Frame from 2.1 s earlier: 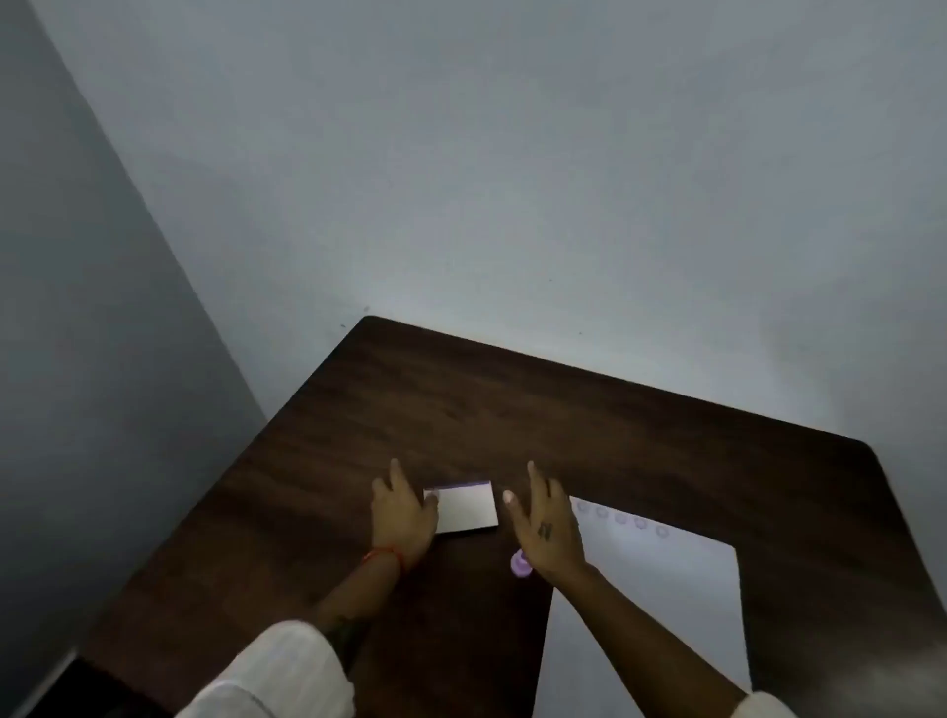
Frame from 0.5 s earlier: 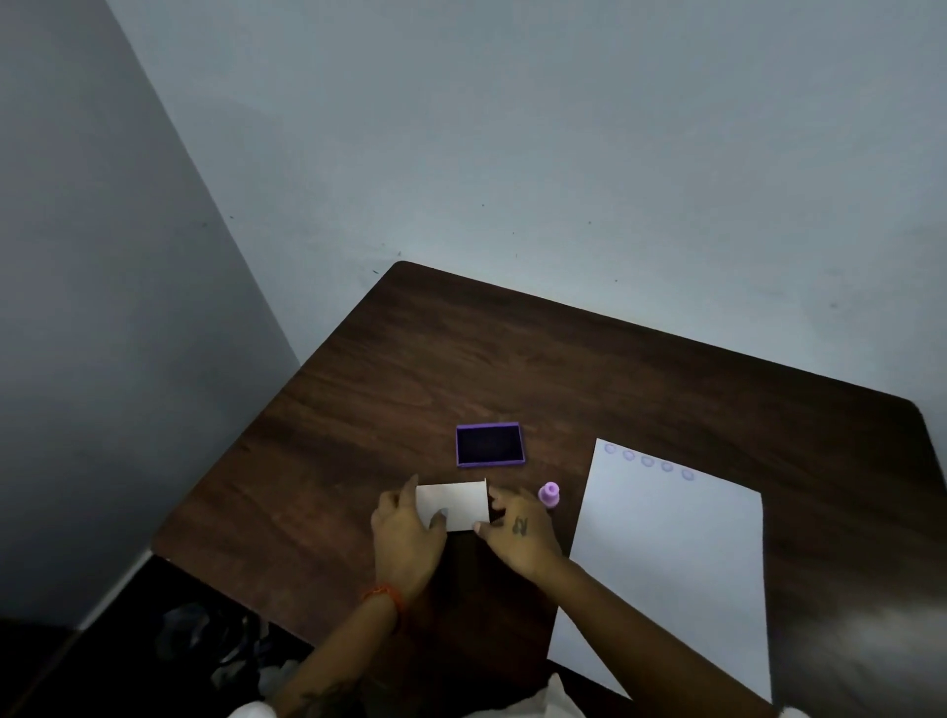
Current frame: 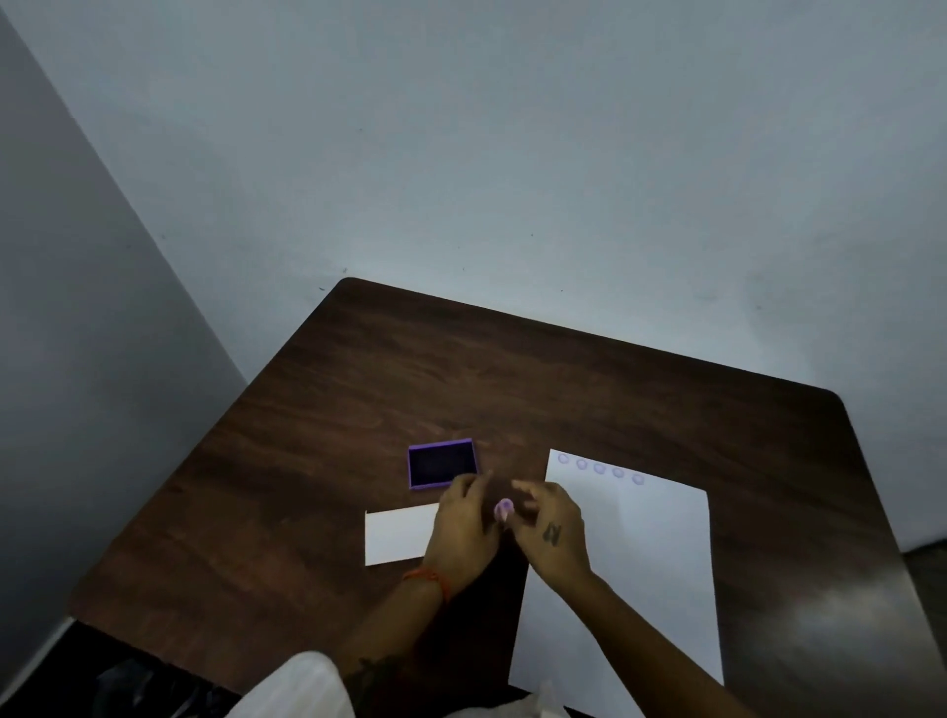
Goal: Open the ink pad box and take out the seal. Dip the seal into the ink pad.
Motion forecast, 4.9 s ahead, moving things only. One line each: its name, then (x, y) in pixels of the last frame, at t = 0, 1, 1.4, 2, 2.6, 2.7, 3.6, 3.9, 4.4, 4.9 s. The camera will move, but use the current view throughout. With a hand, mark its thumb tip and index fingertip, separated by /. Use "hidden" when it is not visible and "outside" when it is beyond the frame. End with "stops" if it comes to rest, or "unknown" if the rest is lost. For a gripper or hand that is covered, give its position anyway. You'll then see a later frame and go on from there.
small lilac seal stamp: (505, 508) (527, 498) (527, 495) (541, 480) (560, 471) (559, 469) (432, 466) (428, 469) (433, 462) (441, 470)
round lilac seal cap: (503, 514) (512, 500) (514, 498) (507, 488) (499, 523) (498, 527) (490, 520) stops
left hand: (504, 509)/(493, 471) (519, 509)/(515, 490) (520, 503)/(515, 488) (513, 495)/(506, 475) (500, 531)/(503, 509) (500, 533)/(501, 510) (425, 487)/(407, 430) stops
right hand: (499, 494)/(514, 480) (518, 487)/(520, 483) (515, 486)/(520, 481) (540, 486)/(533, 474) (564, 488)/(553, 464) (563, 487)/(553, 461) (432, 458)/(427, 455) (429, 466)/(421, 446) (433, 452)/(430, 450) (439, 462)/(432, 453)

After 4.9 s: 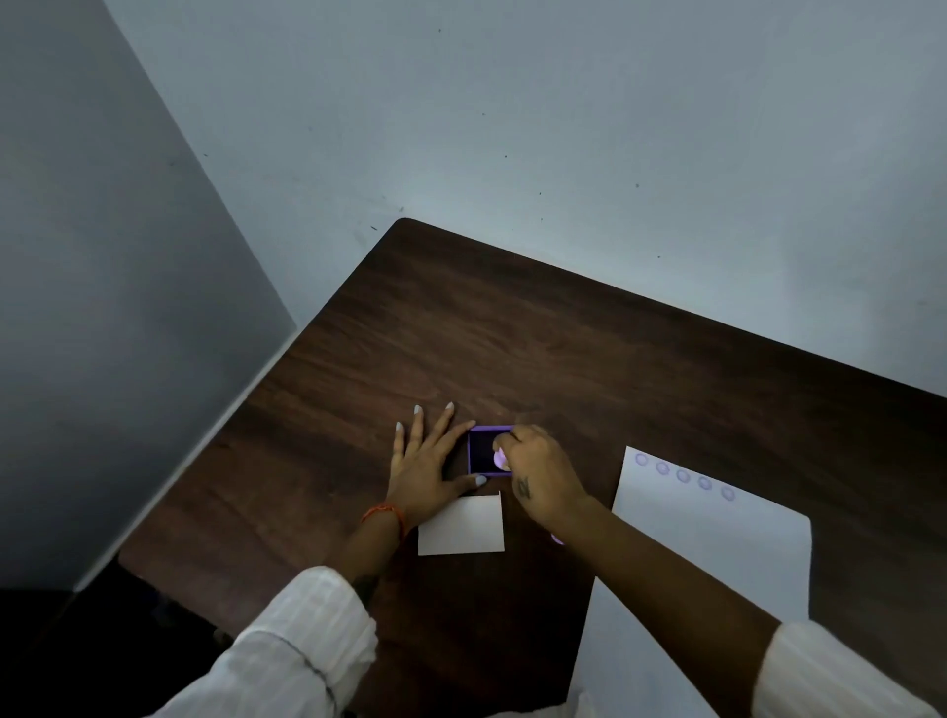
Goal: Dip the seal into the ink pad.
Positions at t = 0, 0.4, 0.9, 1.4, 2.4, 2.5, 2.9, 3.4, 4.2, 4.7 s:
small lilac seal stamp: (502, 459) (518, 445) (516, 461) (527, 459) (517, 444) (517, 443) (494, 450) (494, 446) (480, 442) (482, 438)
right hand: (502, 453)/(494, 440) (523, 437)/(521, 448) (515, 452)/(508, 438) (527, 454)/(519, 443) (519, 450)/(510, 421) (518, 450)/(510, 423) (498, 452)/(489, 434) (498, 435)/(502, 448) (486, 451)/(476, 419) (483, 432)/(486, 432)

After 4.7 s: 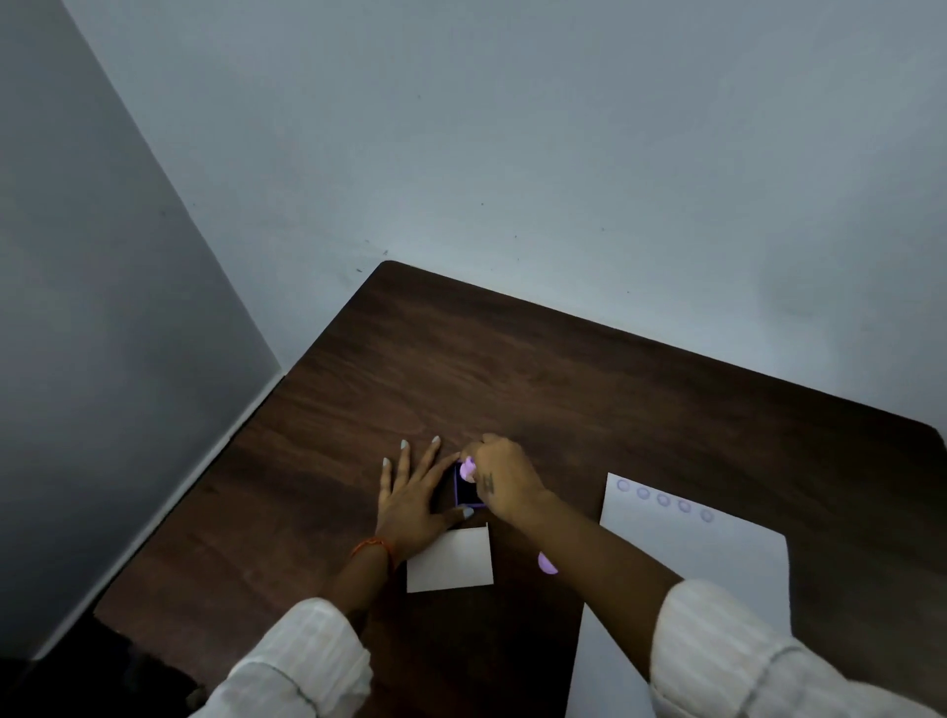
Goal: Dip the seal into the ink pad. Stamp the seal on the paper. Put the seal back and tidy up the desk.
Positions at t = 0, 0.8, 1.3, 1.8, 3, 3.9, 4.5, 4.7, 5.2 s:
small lilac seal stamp: (469, 469) (766, 547) (860, 545) (758, 521) (742, 521) (762, 637) (748, 644) (733, 638) (661, 605)
round lilac seal cap: (546, 564) (546, 564) (546, 564) (546, 564) (546, 564) (546, 564) (556, 555) (579, 563) (608, 572)
left hand: (470, 505)/(454, 444) (529, 485)/(505, 439) (676, 562)/(661, 476) (657, 558)/(630, 459) (656, 559)/(625, 461) (562, 582)/(543, 514) (570, 565)/(560, 540) (593, 574)/(585, 543) (621, 586)/(618, 552)
right hand: (470, 463)/(472, 463) (729, 545)/(703, 523) (817, 537)/(817, 527) (741, 520)/(734, 513) (719, 523)/(723, 504) (735, 630)/(729, 623) (723, 634)/(710, 621) (709, 623)/(694, 608) (635, 578)/(633, 556)

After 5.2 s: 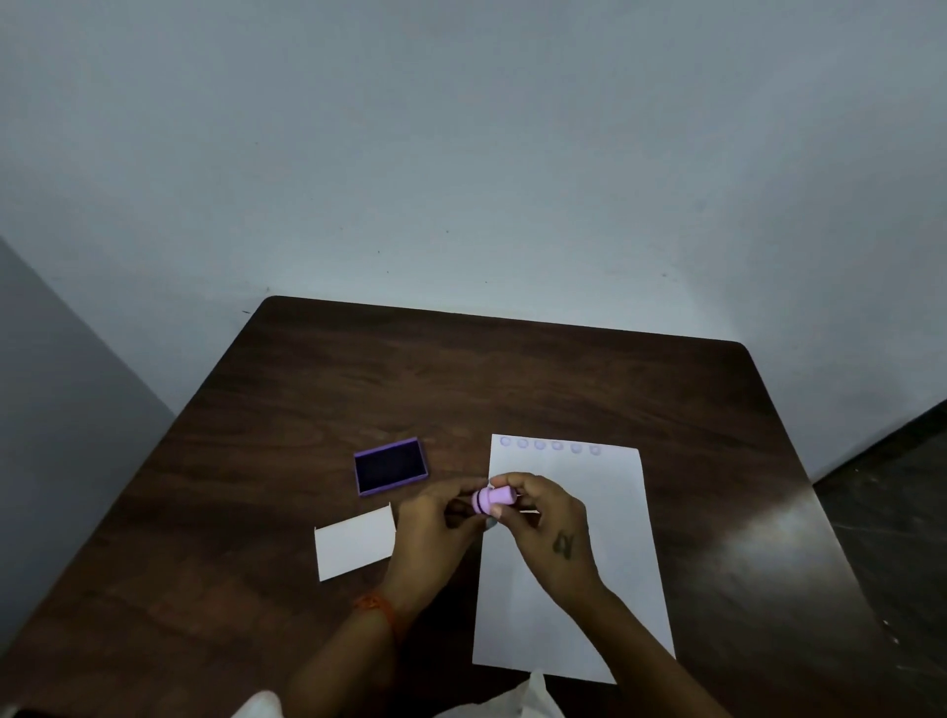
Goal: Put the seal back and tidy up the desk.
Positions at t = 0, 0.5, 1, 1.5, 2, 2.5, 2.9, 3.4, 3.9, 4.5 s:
white ink pad lid: (355, 542) (355, 542) (355, 542) (355, 542) (355, 542) (355, 542) (361, 541) (366, 533) (399, 466) (396, 483)
small lilac seal stamp: (496, 499) (493, 497) (487, 503) (476, 505) (460, 488) (446, 498) stops
round lilac seal cap: (478, 502) (476, 499) (475, 505) (466, 506) (456, 497) (455, 502) stops
left hand: (491, 511)/(486, 484) (489, 502)/(486, 480) (489, 505)/(481, 496) (480, 510)/(476, 499) (443, 519)/(426, 481) (415, 509)/(397, 472) (346, 536)/(298, 508) (338, 540)/(314, 515) (371, 479)/(349, 454) (362, 496)/(355, 471)
right hand: (494, 497)/(493, 482) (479, 488)/(487, 488) (490, 486)/(493, 489) (479, 488)/(481, 491) (460, 479)/(457, 495) (434, 480)/(458, 449) (366, 522)/(395, 473) (377, 532)/(388, 497) (408, 464)/(427, 429) (406, 477)/(422, 441)

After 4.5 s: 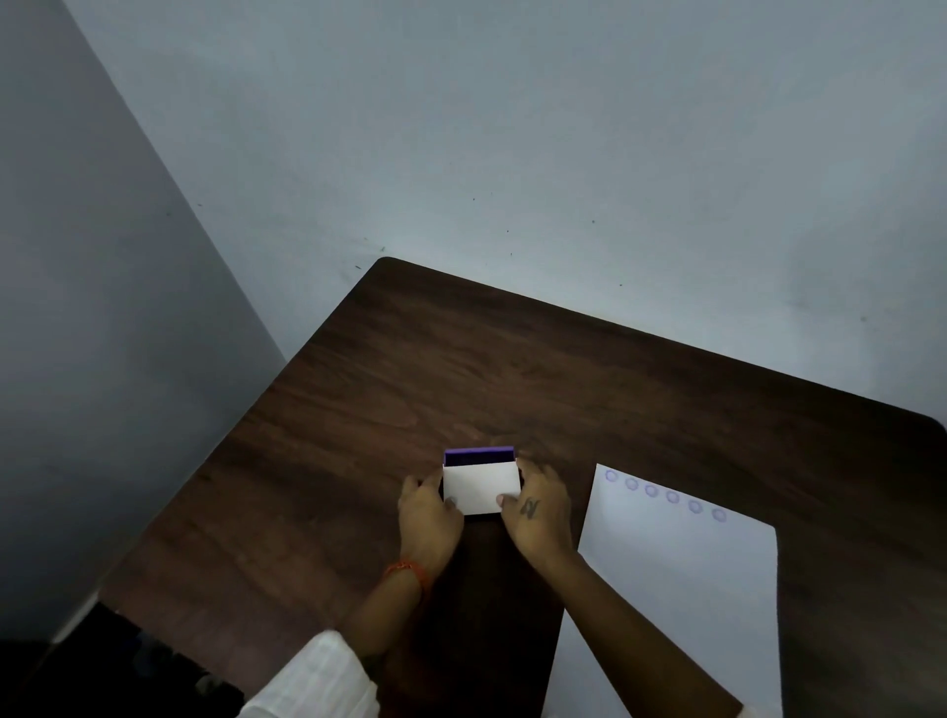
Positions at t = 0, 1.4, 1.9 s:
left hand: (450, 500)/(445, 469) (452, 475)/(443, 472) (459, 447)/(430, 426)
right hand: (497, 491)/(520, 454) (497, 478)/(517, 450) (498, 440)/(525, 421)

